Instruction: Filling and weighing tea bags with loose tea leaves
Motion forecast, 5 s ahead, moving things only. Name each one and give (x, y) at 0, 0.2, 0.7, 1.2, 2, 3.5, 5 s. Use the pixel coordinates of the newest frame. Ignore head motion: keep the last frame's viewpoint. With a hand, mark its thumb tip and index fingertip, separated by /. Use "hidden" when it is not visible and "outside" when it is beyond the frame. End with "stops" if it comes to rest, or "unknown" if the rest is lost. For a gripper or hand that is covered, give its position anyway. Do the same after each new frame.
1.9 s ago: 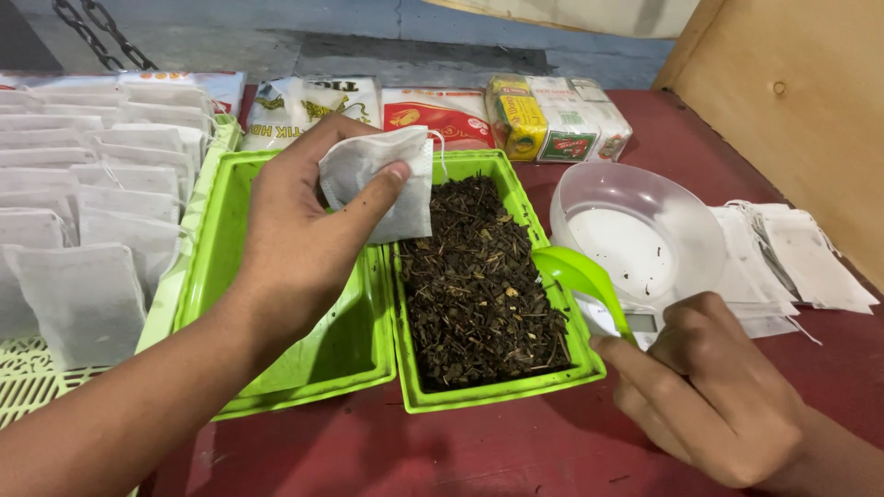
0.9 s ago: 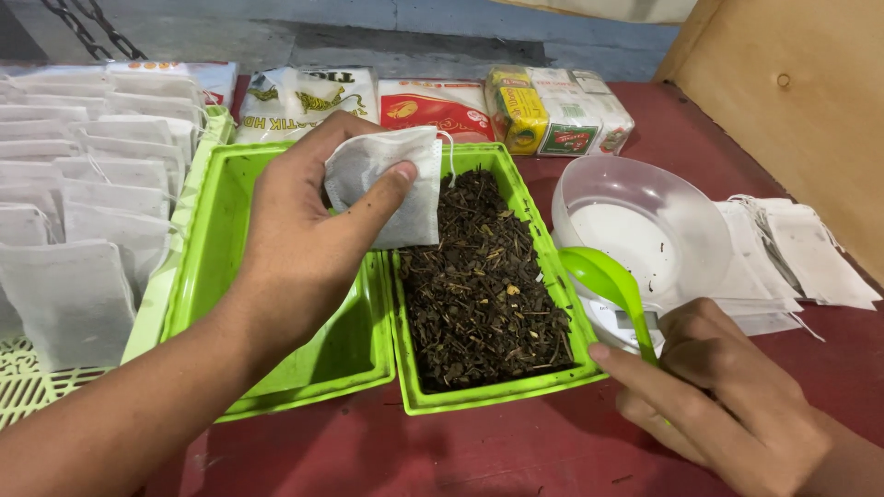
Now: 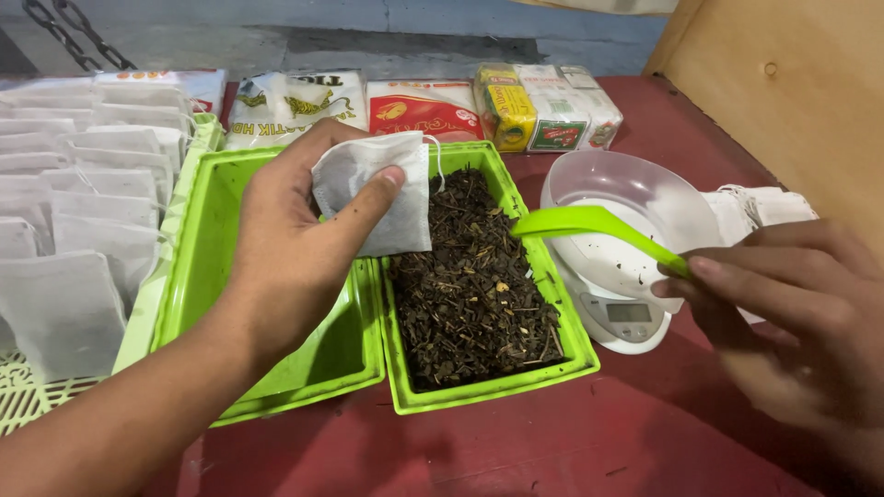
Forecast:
green plastic spoon: (601, 221) (580, 234) (578, 241) (589, 241) (592, 219) (538, 191) (506, 232)
white drawstring tea bag: (380, 195) (381, 196) (387, 198) (390, 201) (393, 205) (367, 177) (704, 190)
left hand: (395, 172)/(390, 180) (397, 172)/(388, 184) (399, 177)/(400, 182) (403, 181)/(398, 191) (409, 182)/(402, 196) (383, 132)/(350, 144) (713, 143)/(669, 154)
right hand: (673, 285)/(672, 258) (650, 278)/(662, 270) (655, 273)/(677, 289) (658, 273)/(665, 275) (647, 261)/(668, 276) (572, 199)/(603, 203) (759, 197)/(820, 134)

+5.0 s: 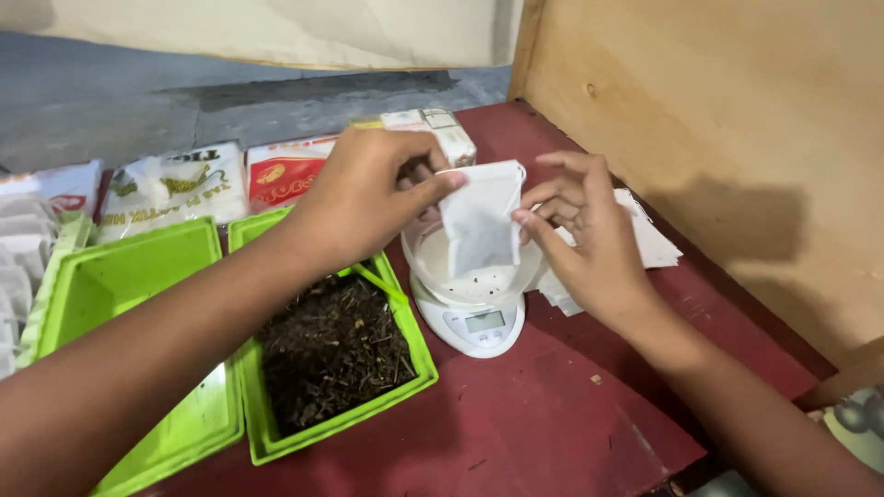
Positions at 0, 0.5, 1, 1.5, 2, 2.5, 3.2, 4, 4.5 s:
white drawstring tea bag: (481, 218) (470, 219) (455, 220) (448, 221) (451, 223) (424, 210) outside outside outside
left hand: (467, 184)/(440, 197) (434, 211)/(436, 183) (398, 260)/(391, 241) (232, 279)/(238, 267) (303, 332)/(312, 315) (237, 272)/(251, 266) outside outside outside
right hand: (517, 218)/(542, 166) (507, 234)/(491, 228) (490, 250)/(468, 227) (504, 229)/(476, 225) (509, 228)/(474, 227) (508, 216)/(466, 211) outside outside outside

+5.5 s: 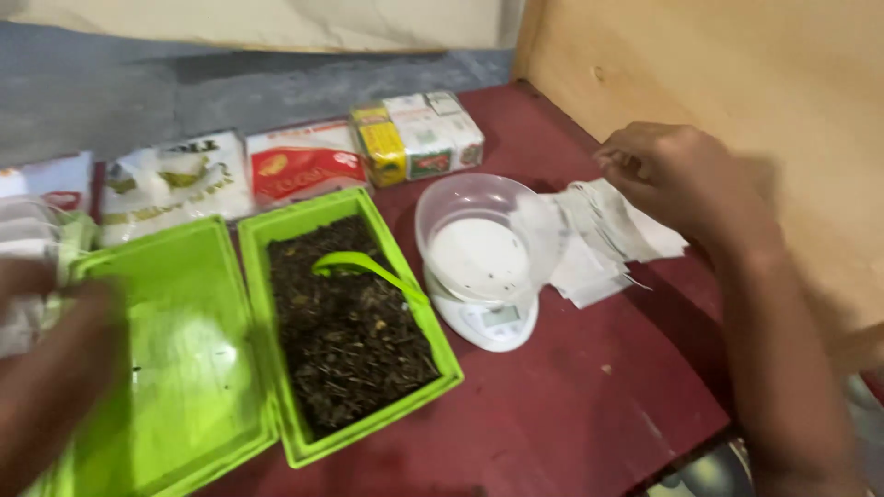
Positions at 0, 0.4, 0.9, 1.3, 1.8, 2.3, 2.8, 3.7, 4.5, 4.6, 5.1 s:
green plastic spoon: (373, 266) (373, 266) (373, 266) (367, 258) (360, 247) (352, 236) (299, 173) (311, 210) (302, 216) (301, 217) (294, 221)
white drawstring tea bag: hidden hidden hidden (616, 146) (372, 237) (235, 331) (184, 337) (215, 261) (191, 259) (188, 258) (183, 249)
left hand: (194, 304)/(217, 302) (606, 212)/(616, 191) (607, 175)/(619, 146) (603, 133)/(612, 110) (356, 212)/(349, 189) (189, 301)/(194, 305) (131, 290)/(135, 327) (174, 217)/(196, 237) (141, 215)/(166, 225) (139, 214)/(165, 222) (118, 208)/(143, 215)
right hand: (607, 164)/(603, 173) (632, 191)/(622, 171) (631, 186)/(632, 178) (634, 145)/(635, 141) (431, 159)/(410, 165) (378, 223)/(365, 217) (326, 155)/(323, 154) (341, 180)/(310, 198) (308, 196)/(309, 218) (306, 203)/(312, 225) (310, 223)/(313, 234)

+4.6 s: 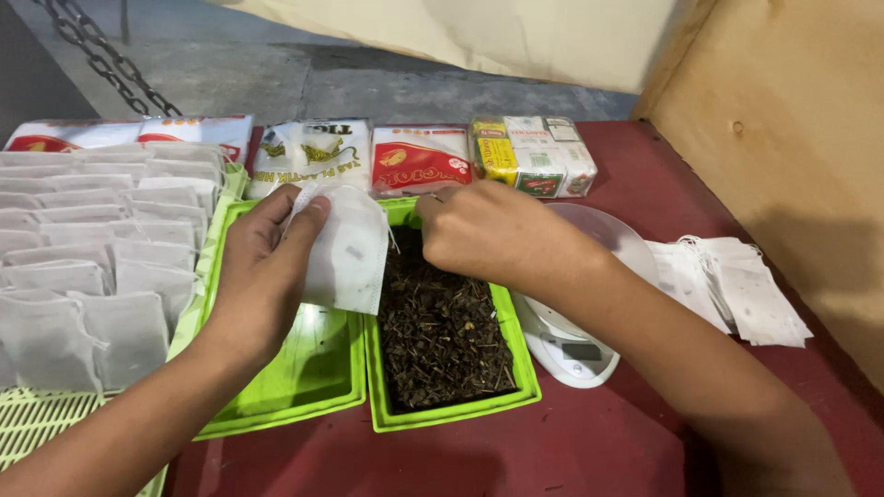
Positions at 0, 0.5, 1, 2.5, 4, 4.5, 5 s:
green plastic spoon: (428, 230) (423, 232) (432, 241) (465, 235) (519, 157) (518, 158) (473, 201)
white drawstring tea bag: (341, 251) (339, 242) (340, 235) (355, 249) (327, 235) stops
left hand: (316, 206)/(331, 216) (301, 197)/(316, 206) (301, 193)/(325, 214) (328, 213)/(347, 232) (299, 196)/(311, 200) (299, 196)/(314, 193) (303, 195)/(318, 191)
right hand: (450, 222)/(450, 244) (450, 242)/(448, 252) (433, 227)/(420, 226) (449, 200)/(451, 232) (516, 103)/(518, 147) (514, 103)/(521, 149) (471, 158)/(484, 195)

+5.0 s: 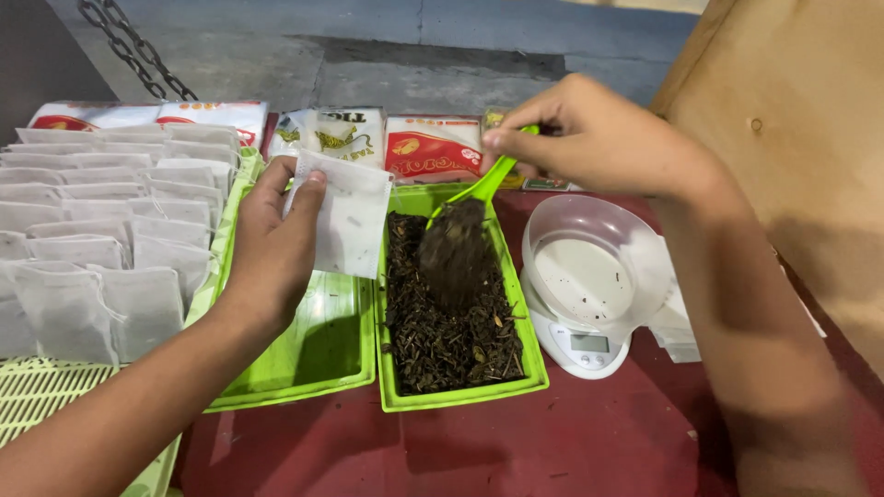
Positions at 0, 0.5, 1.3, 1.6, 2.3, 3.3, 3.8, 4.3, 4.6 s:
green plastic spoon: (483, 189) (451, 193) (440, 302) (436, 264) (458, 218) (489, 198) (507, 176) (488, 197) (479, 191)
white drawstring tea bag: (343, 217) (336, 210) (345, 223) (337, 223) (346, 224) (367, 225) (375, 248) (389, 273) (389, 269)
left hand: (317, 175)/(332, 172) (311, 176)/(323, 181) (327, 188)/(335, 199) (316, 184)/(326, 193) (330, 194)/(331, 204) (348, 198)/(375, 218) (356, 212)/(384, 254) (380, 223)/(380, 256) (382, 222)/(391, 242)
right hand: (484, 141)/(496, 180) (466, 183)/(465, 186) (502, 287)/(488, 312) (482, 276)/(476, 279) (509, 206)/(473, 195) (500, 167)/(526, 180) (516, 135)/(554, 151) (495, 151)/(540, 167) (489, 146)/(535, 160)

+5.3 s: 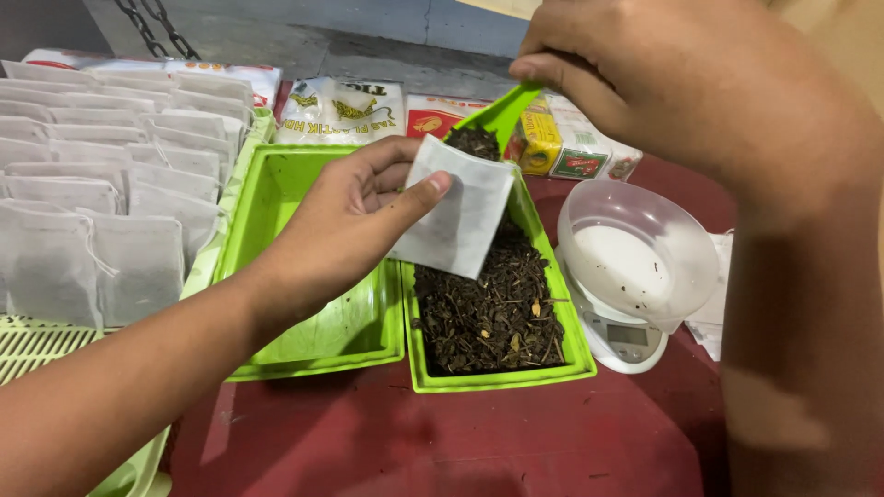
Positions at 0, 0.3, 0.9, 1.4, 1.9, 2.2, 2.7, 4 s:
green plastic spoon: (508, 109) (487, 104) (503, 89) (550, 158) (542, 197) (565, 183) (533, 278) (494, 201)
white drawstring tea bag: (454, 207) (444, 198) (435, 196) (396, 186) (411, 187) (412, 166) (360, 149) (369, 157)
left hand: (446, 180)/(455, 161) (432, 163)/(452, 149) (415, 147)/(440, 158) (371, 121)/(369, 149) (382, 141)/(379, 153) (407, 145)/(375, 145) (344, 106)/(332, 125) (368, 129)/(381, 134)
right hand: (528, 67)/(550, 69) (516, 64)/(558, 60) (571, 43)/(567, 44) (574, 110)/(587, 116) (585, 158)/(560, 170) (587, 151)/(599, 165) (523, 239)/(559, 240) (555, 191)/(487, 190)

